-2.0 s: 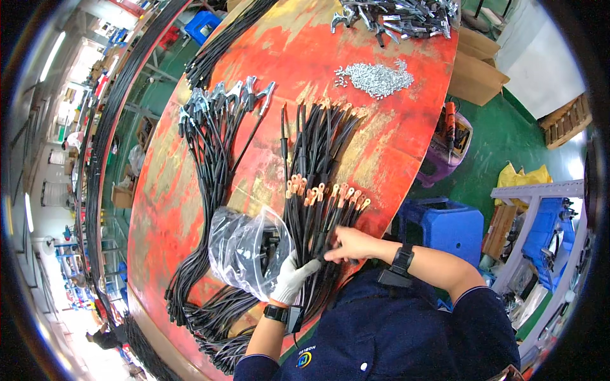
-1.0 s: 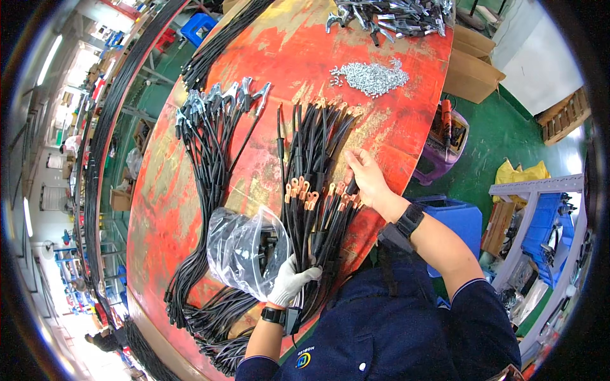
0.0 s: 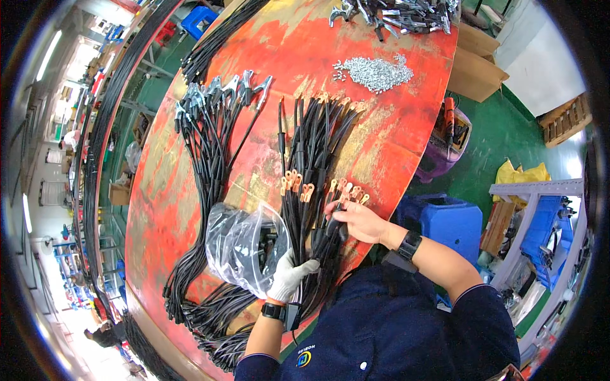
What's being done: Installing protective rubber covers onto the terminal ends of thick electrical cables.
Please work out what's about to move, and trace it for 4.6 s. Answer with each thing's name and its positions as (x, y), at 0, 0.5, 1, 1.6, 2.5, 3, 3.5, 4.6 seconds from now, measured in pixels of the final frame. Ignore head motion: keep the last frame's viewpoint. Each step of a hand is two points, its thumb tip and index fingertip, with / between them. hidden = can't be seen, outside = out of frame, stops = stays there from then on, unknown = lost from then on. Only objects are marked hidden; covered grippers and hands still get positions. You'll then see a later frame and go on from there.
bundle of black cables with copper lugs: (298, 231) (297, 231) (303, 234) (306, 236) (326, 216) (330, 212) (332, 207) (326, 205)
black rubber cover: hidden (313, 262) (338, 179) (334, 203) hidden hidden hidden hidden
left hand: (316, 263)/(312, 255) (308, 257)/(311, 252) (316, 263)/(315, 257) (320, 263)/(320, 257) (334, 252)/(332, 239) (336, 244)/(334, 239) (336, 249)/(342, 238) (332, 246)/(330, 239)
right hand: (333, 213)/(327, 209) (342, 241)/(330, 226) (344, 176)/(337, 165) (337, 210)/(337, 194) (276, 253)/(272, 253) (279, 256)/(274, 255) (265, 263)/(259, 261) (275, 260)/(265, 253)

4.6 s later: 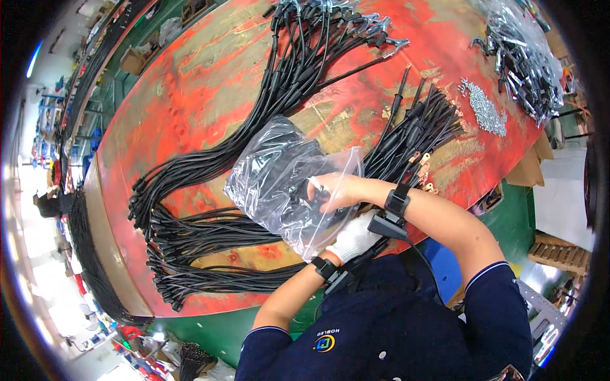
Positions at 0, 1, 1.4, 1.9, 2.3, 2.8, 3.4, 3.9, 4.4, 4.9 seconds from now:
bundle of black cables with copper lugs: (398, 186) (390, 180) (393, 171) (393, 181) (391, 166) (395, 183) (388, 189) (380, 213) (383, 214) (393, 179)
handful of black rubber covers: hidden hidden hidden hidden hidden hidden (336, 212) (458, 206) (465, 205) (440, 198)
clear plastic bag of rubber covers: (288, 186) (291, 199) (287, 184) (291, 199) (298, 171) (327, 176) (487, 247) stops
left hand: (383, 227)/(382, 219) (358, 221)/(361, 219) (357, 218)/(362, 213) (362, 227)/(366, 216) (375, 222)/(376, 204) (376, 230)/(375, 215) (372, 230)/(374, 217) (373, 245)/(370, 235) (378, 249)/(376, 238) (370, 233)/(368, 211)
right hand: (325, 213)/(314, 200) (298, 201)/(294, 186) (304, 190)/(295, 181) (293, 208)/(291, 199) (291, 175)/(287, 170) (299, 193)/(296, 189) (338, 221)/(329, 208) (463, 184)/(460, 180) (467, 193)/(464, 179) (438, 191)/(433, 184)

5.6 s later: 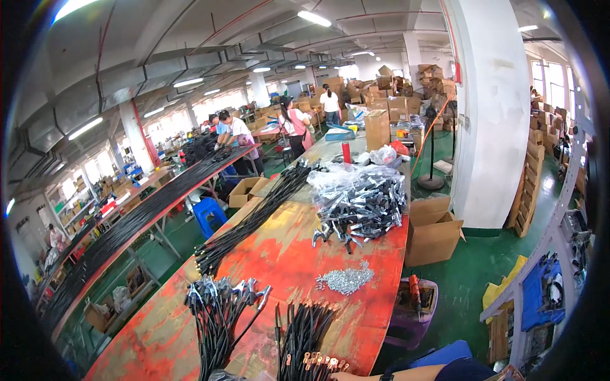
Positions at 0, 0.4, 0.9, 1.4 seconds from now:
bundle of black cables with copper lugs: (309, 371) (294, 376) outside outside
handful of black rubber covers: hidden hidden (349, 361) (337, 353)
right hand: outside/(324, 380) outside (339, 363)/(331, 352) (333, 344)/(332, 339)

